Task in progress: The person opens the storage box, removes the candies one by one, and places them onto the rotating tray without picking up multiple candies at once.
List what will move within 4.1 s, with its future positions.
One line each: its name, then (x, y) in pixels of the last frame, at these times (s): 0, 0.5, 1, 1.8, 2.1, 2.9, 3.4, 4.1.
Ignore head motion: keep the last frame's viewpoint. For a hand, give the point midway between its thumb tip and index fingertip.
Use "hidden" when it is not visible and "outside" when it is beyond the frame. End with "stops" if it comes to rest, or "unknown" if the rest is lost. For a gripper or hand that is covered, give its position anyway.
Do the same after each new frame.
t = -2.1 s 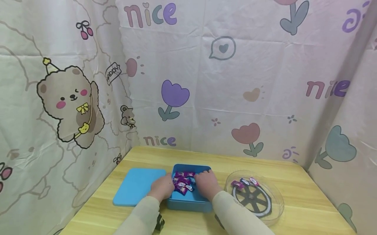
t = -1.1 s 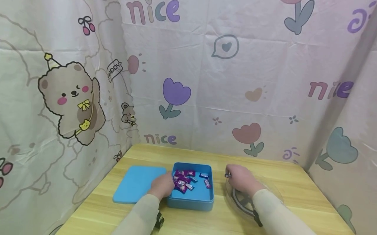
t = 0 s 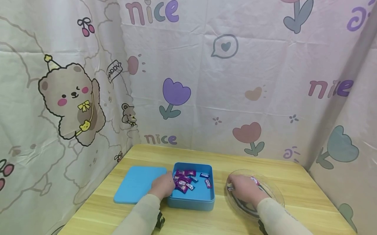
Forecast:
right hand: (228, 189) (220, 183) (204, 179) (193, 180) (194, 182) (193, 185) (190, 184) (204, 174)

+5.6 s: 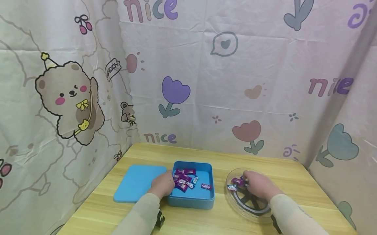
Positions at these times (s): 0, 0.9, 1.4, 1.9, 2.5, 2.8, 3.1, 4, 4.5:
purple and white wrapped candy: (206, 187) (206, 187) (206, 187) hidden hidden hidden hidden (219, 170) (249, 173)
right hand: (245, 186) (214, 181) (198, 184) (197, 186) (196, 188) (195, 188) (193, 189) (216, 172) (247, 175)

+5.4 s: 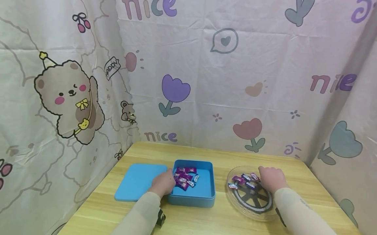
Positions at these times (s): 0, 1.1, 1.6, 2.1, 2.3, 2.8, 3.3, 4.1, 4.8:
purple wrapped candy: (183, 186) (183, 186) (183, 186) (183, 186) (183, 186) (180, 184) (179, 183) (196, 178) (219, 173)
right hand: (261, 178) (235, 172) (207, 176) (184, 184) (180, 187) (177, 187) (175, 188) (192, 182) (216, 176)

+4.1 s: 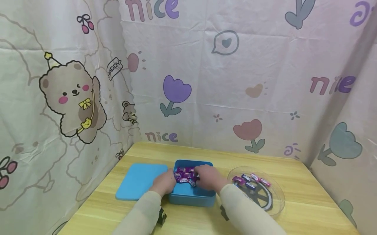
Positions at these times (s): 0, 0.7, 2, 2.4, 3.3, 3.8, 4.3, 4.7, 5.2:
purple wrapped candy: (196, 178) (219, 173) (242, 187) (242, 188) (244, 189) stops
right hand: (193, 182) (216, 176) (242, 193) (242, 192) (219, 180) (198, 179) (185, 182) (183, 185) (187, 184)

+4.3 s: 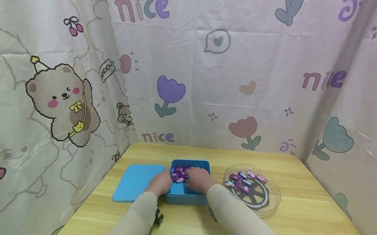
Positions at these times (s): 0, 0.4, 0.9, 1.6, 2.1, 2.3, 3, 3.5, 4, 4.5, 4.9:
blue and white wrapped candy: (187, 181) hidden hidden (198, 175) (218, 169) (229, 170) (252, 176) (250, 178) (251, 179) stops
right hand: (181, 182) (179, 185) (184, 184) (193, 176) (212, 170) (225, 170) (248, 180) (248, 180) (239, 176) (213, 172) (197, 176)

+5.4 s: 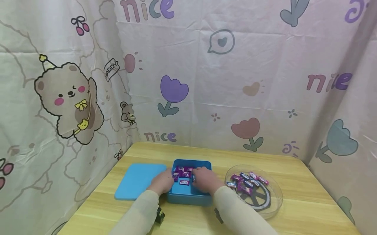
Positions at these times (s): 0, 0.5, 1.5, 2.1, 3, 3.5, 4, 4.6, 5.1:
blue and white wrapped candy: (194, 178) hidden hidden (206, 171) (256, 184) (258, 189) (256, 188) (259, 189) (260, 190)
right hand: (189, 180) (188, 183) (188, 178) (204, 174) (255, 186) (257, 190) (253, 188) (223, 180) (195, 181)

